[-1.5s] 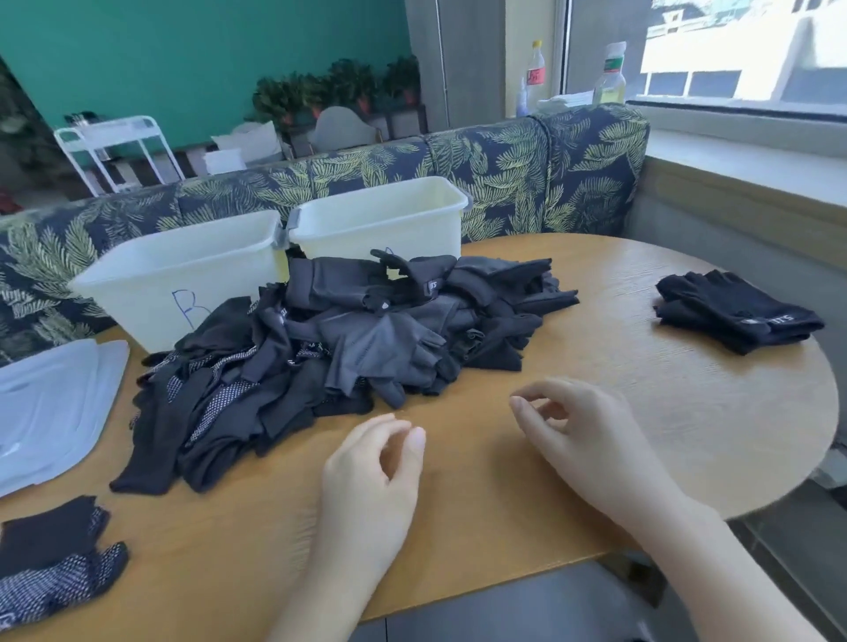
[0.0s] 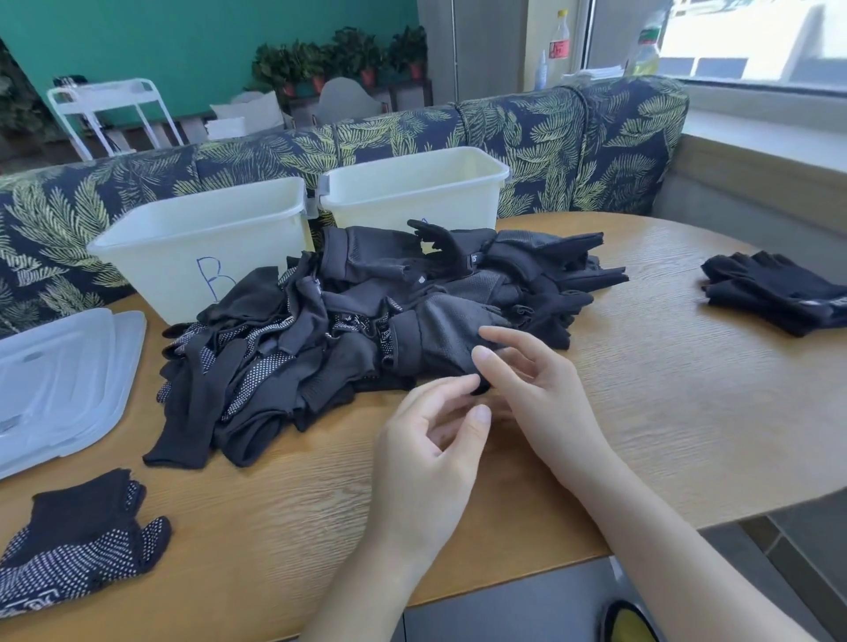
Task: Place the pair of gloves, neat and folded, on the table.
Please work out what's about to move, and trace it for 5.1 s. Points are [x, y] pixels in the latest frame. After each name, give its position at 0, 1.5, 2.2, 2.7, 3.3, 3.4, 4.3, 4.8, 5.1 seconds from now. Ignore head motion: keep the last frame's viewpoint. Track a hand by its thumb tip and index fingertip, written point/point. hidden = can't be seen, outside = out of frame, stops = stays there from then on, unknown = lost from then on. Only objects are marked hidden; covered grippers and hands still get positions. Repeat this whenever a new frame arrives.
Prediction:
black fingerless glove with grey palm: [443, 338] [451, 446] [457, 484] [462, 477] [470, 468] stops
black fingerless glove with 5.11 strap: [545, 322] [545, 322] [545, 322] [545, 322] [545, 322] [545, 322] [545, 322] [571, 311] [593, 298]
left hand: [480, 409]/[482, 376] [429, 421]/[423, 382] [459, 481]/[442, 422] [461, 491]/[452, 432] [456, 435]/[447, 397] [454, 419]/[447, 388] [460, 394]/[461, 379] [456, 397]/[457, 377] [454, 392]/[455, 369]
right hand: [476, 352]/[474, 331] [475, 423]/[473, 383] [458, 456]/[454, 429] [495, 413]/[497, 389] [515, 359]/[511, 349] [523, 344]/[521, 338] [563, 317]/[562, 306] [580, 288]/[579, 288] [615, 261]/[618, 266]

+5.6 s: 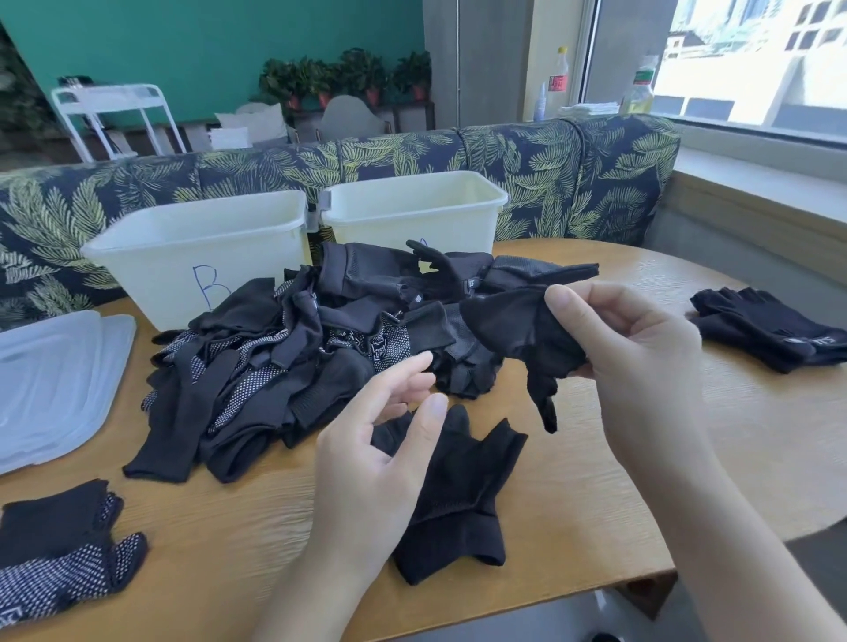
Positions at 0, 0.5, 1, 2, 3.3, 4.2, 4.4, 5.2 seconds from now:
black fingerless glove with 5.11 strap: [536, 331] [456, 375] [427, 435] [397, 395] [433, 417] [426, 422] [430, 439] [441, 479]
left hand: [435, 404]/[432, 359] [457, 404]/[434, 346] [372, 356]/[365, 348] [372, 355]/[401, 348] [409, 402]/[407, 362] [417, 431]/[397, 363] [424, 451]/[398, 389] [433, 472]/[399, 417]
right hand: [557, 294]/[554, 304] [486, 336]/[478, 343] [494, 323]/[485, 336] [407, 393]/[399, 381] [476, 350]/[455, 371] [456, 420]/[455, 394] [457, 448]/[458, 411] [477, 453]/[486, 434]

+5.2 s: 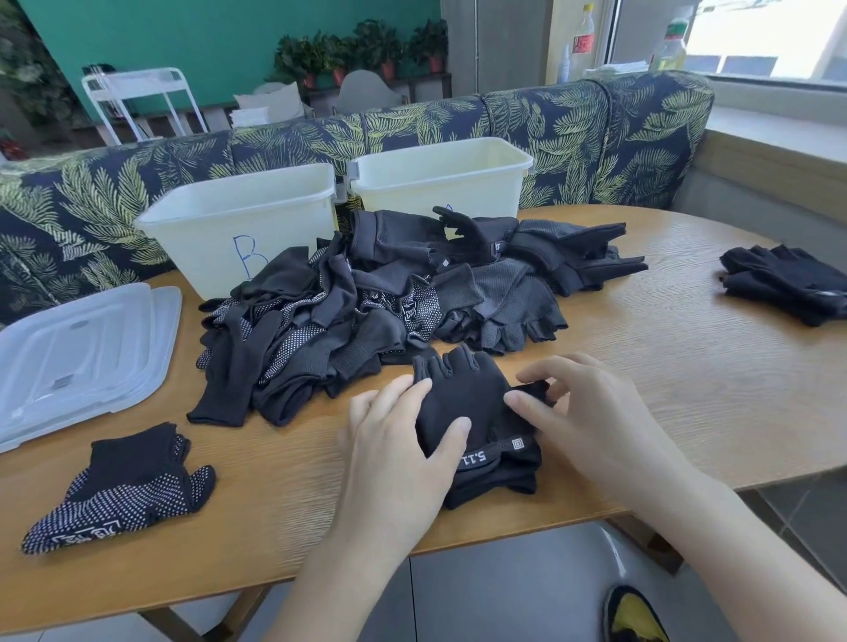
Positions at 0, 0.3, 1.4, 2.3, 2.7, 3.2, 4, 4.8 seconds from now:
black fingerless glove with grey palm: [492, 482] [492, 482] [511, 488] [750, 400] [772, 351] [761, 343] stops
black fingerless glove with 5.11 strap: [474, 417] [474, 418] [483, 421] [713, 360] [736, 318] [736, 310] stops
left hand: [466, 412]/[433, 366] [459, 415]/[426, 360] [485, 464]/[474, 402] [741, 387]/[706, 349] [763, 344]/[725, 315] [773, 331]/[727, 285] [513, 411]/[505, 385] [477, 375]/[456, 343]
right hand: [506, 397]/[514, 382] [530, 386]/[525, 375] [504, 438]/[494, 422] [802, 338]/[794, 332] outside outside/[841, 327] [579, 350]/[576, 342] [526, 352]/[520, 325]

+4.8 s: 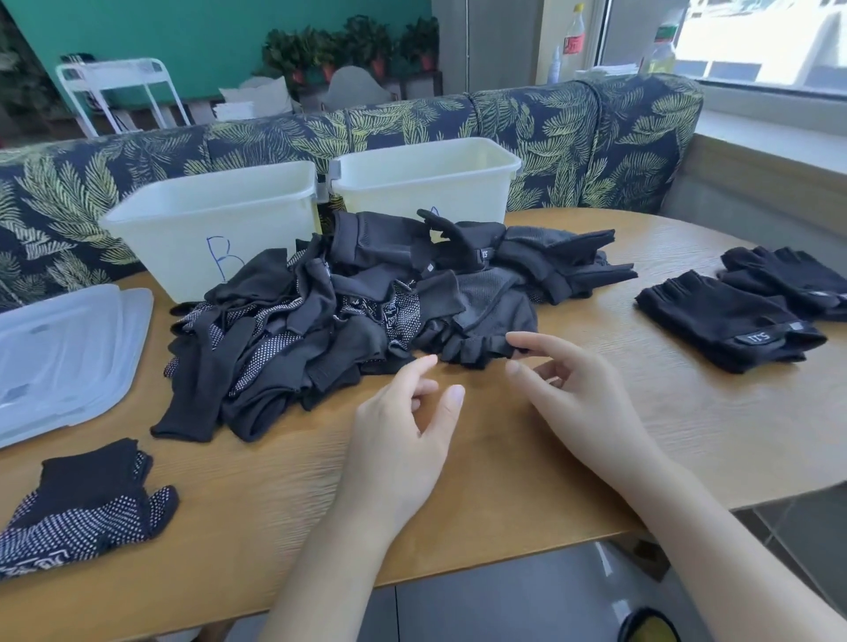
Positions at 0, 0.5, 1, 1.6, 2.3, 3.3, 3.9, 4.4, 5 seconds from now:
black fingerless glove with grey palm: [490, 318] [487, 332] [481, 336] [463, 332] [444, 361] [389, 470] [385, 483] [400, 474] [406, 481]
left hand: [459, 389]/[438, 353] [459, 373]/[465, 340] [450, 367]/[455, 329] [453, 365]/[448, 341] [404, 338]/[396, 338] [354, 443]/[348, 375] [344, 438]/[351, 389] [395, 461]/[394, 428] [416, 446]/[425, 420]
right hand: [511, 364]/[505, 335] [484, 403]/[469, 362] [507, 374]/[514, 319] [505, 346]/[505, 295] [493, 384]/[493, 359] [423, 471]/[419, 445] [402, 509]/[404, 444] [437, 435]/[440, 386] [495, 360]/[491, 326]

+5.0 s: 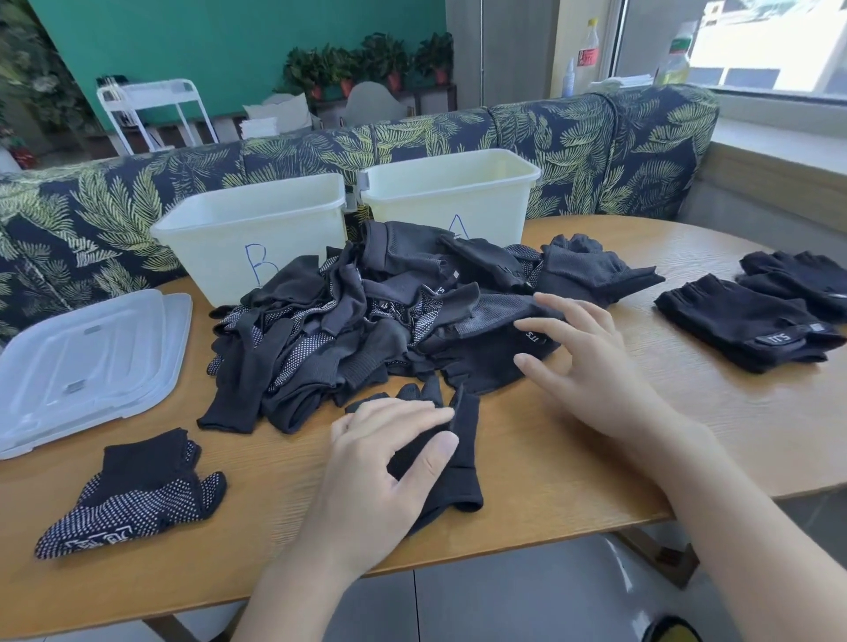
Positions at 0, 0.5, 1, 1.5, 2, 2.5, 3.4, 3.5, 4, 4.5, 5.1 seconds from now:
black fingerless glove with grey palm: [447, 463] [447, 463] [447, 463] [447, 463] [447, 463] [447, 463] [447, 463] [447, 463] [447, 463] [447, 463] [422, 513]
black fingerless glove with 5.11 strap: [487, 357] [496, 341] [519, 285] [496, 289] [422, 298] [384, 378] [397, 382] [402, 387] [411, 420] [412, 434] [402, 460]
left hand: [450, 435]/[456, 413] [483, 435]/[475, 415] [472, 412]/[466, 388] [464, 390]/[460, 357] [449, 370]/[426, 310] [396, 343]/[400, 305] [394, 387]/[378, 326] [387, 391]/[379, 335] [393, 411]/[386, 360] [404, 420]/[384, 374] [400, 431]/[391, 393]
right hand: [520, 359]/[515, 327] [509, 340]/[503, 303] [529, 301]/[536, 250] [522, 312]/[529, 258] [453, 357]/[454, 290] [434, 364]/[418, 313] [451, 362]/[455, 301] [449, 367]/[461, 303] [442, 414]/[471, 333] [457, 417]/[474, 355] [433, 439]/[431, 415]

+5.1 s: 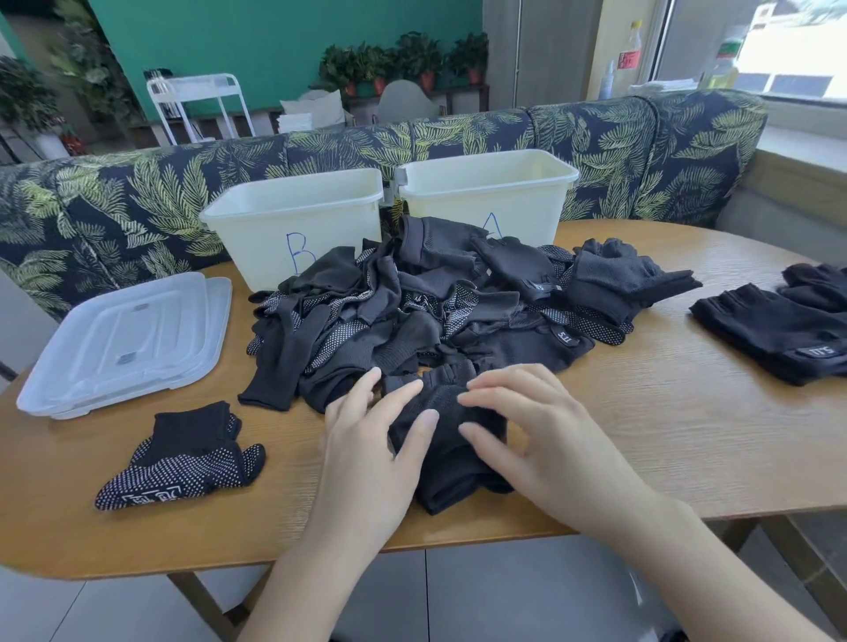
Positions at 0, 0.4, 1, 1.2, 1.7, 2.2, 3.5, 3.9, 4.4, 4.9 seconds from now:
black fingerless glove with grey palm: [461, 487] [454, 483] [473, 528] [478, 520] [529, 530] [624, 463] outside outside outside outside
black fingerless glove with 5.11 strap: [447, 434] [444, 447] [467, 499] [474, 495] [525, 504] [617, 433] outside outside outside outside
left hand: [434, 415]/[425, 380] [439, 486]/[441, 464] [469, 549]/[463, 512] [471, 550]/[458, 504] [546, 577]/[516, 493] [613, 434]/[600, 362] outside/[846, 232] outside/[827, 270] [808, 273]/[793, 249] [536, 384]/[536, 353]
right hand: [467, 424]/[464, 402] [466, 462]/[461, 456] [509, 521]/[495, 489] [532, 535]/[536, 459] [558, 517]/[561, 461] [656, 451]/[658, 392] outside outside outside [589, 362]/[583, 344]

